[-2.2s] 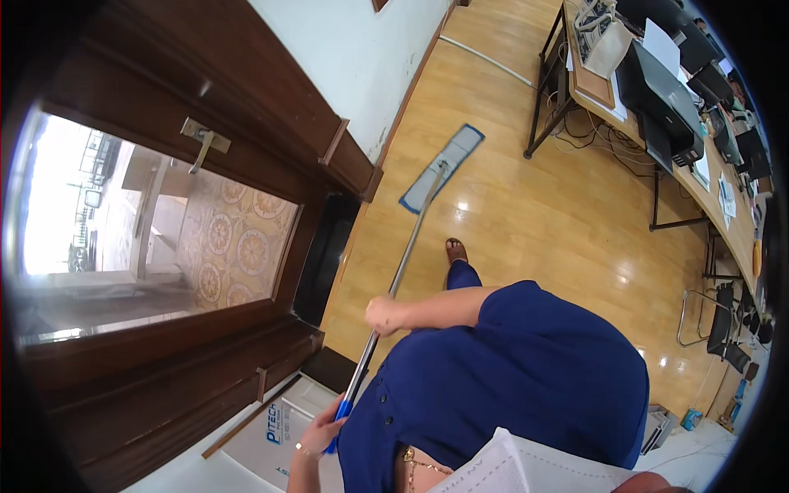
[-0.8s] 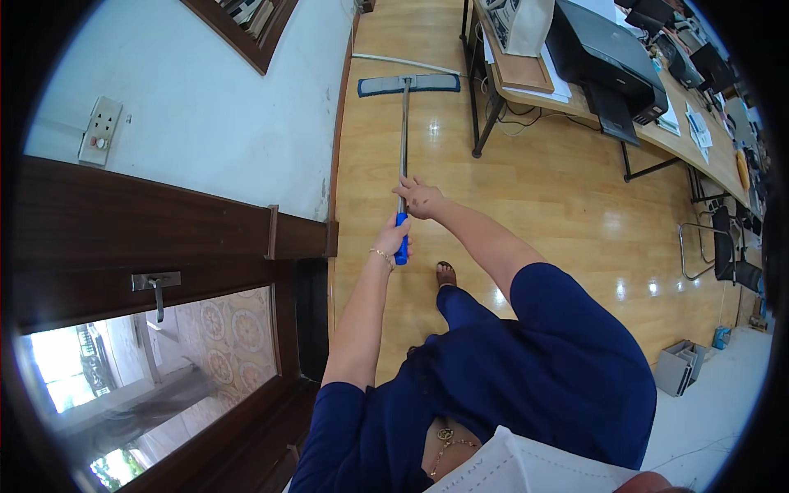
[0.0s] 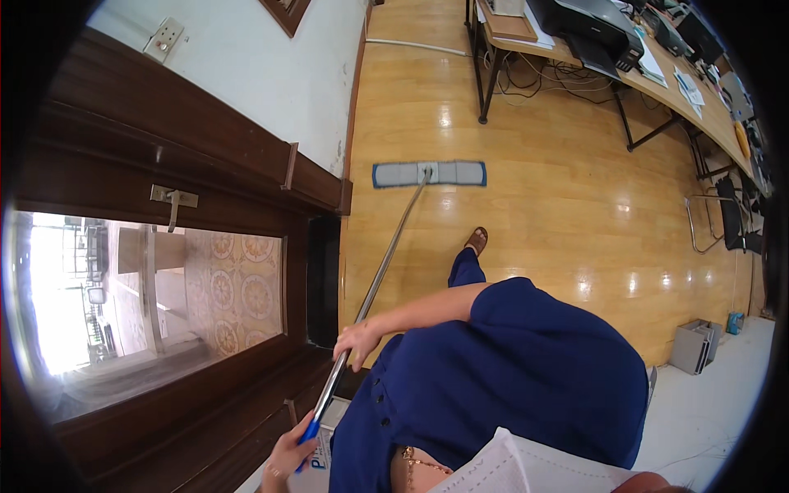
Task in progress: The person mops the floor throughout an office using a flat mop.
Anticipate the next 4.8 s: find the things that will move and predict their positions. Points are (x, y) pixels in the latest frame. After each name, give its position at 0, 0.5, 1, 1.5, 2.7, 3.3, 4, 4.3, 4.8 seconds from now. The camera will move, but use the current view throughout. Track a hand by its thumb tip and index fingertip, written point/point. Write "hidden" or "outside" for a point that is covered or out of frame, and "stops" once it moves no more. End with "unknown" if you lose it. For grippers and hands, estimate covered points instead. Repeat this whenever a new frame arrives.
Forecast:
flat mop with metal pole and blue grip: (390, 253) (420, 228) (449, 194) (434, 264) (390, 248) (388, 228) (377, 136) (396, 84) (373, 56)
left hand: (317, 442)/(312, 413) (328, 418)/(324, 383) (400, 341)/(396, 319) (325, 458)/(326, 427) (362, 457)/(352, 437) (354, 374)/(359, 362) (352, 244)/(343, 226) (367, 161)/(360, 147) (362, 99)/(361, 101)
right hand: (359, 366)/(342, 355) (378, 313)/(385, 301) (429, 259)/(429, 249) (384, 350)/(386, 340) (383, 341)/(380, 335) (386, 299)/(379, 287) (491, 226)/(492, 228) (517, 207)/(519, 210) (443, 154)/(442, 158)

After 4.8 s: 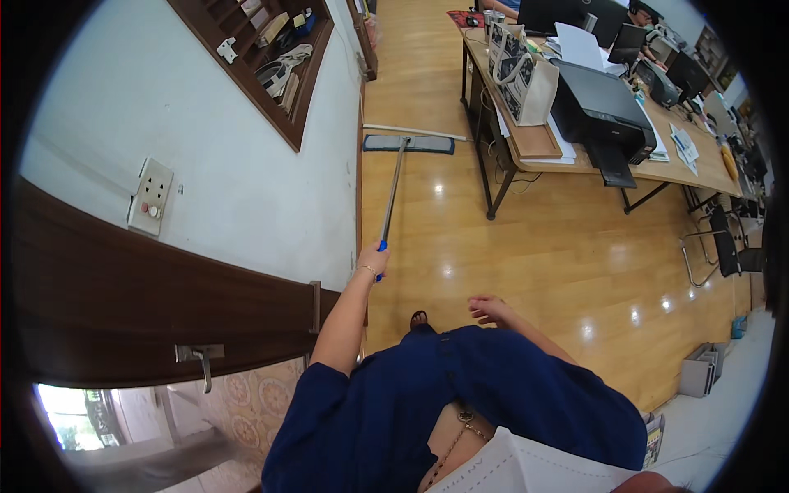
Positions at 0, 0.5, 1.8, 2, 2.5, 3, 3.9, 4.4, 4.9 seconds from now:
flat mop with metal pole and blue grip: (393, 194) (368, 190) (450, 339) (453, 358) (455, 304) (443, 225) (458, 288) (458, 343) (453, 328)
left hand: (387, 249)/(386, 249) (356, 254)/(357, 250) (460, 379)/(463, 358) (474, 393)/(475, 385) (472, 341)/(471, 342) (444, 263)/(445, 245) unknown
right hand: (472, 301)/(470, 301) (443, 316)/(444, 314) (493, 427)/(485, 434) (500, 482)/(493, 474) (498, 438)/(495, 424) (466, 300)/(464, 301) (488, 372)/(487, 359) (508, 478)/(506, 465) (497, 432)/(491, 420)

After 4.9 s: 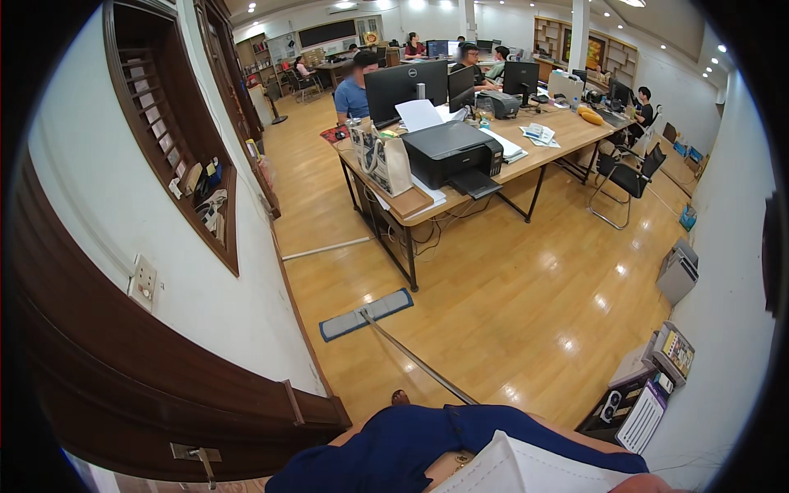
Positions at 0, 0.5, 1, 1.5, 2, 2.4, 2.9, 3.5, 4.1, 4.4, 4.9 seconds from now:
flat mop with metal pole and blue grip: (407, 351) (370, 309) (426, 358) (442, 399) (385, 334) (329, 296) (335, 327) (339, 351) (317, 298) (311, 273) (312, 256)
right hand: (500, 414)/(489, 409) (407, 349)/(404, 345) (515, 424)/(507, 418) outside (461, 390)/(455, 387) (353, 341)/(352, 342) (359, 394)/(354, 400) (381, 377)/(379, 383) (330, 354)/(327, 356) (321, 315)/(322, 318) (323, 291)/(322, 293)

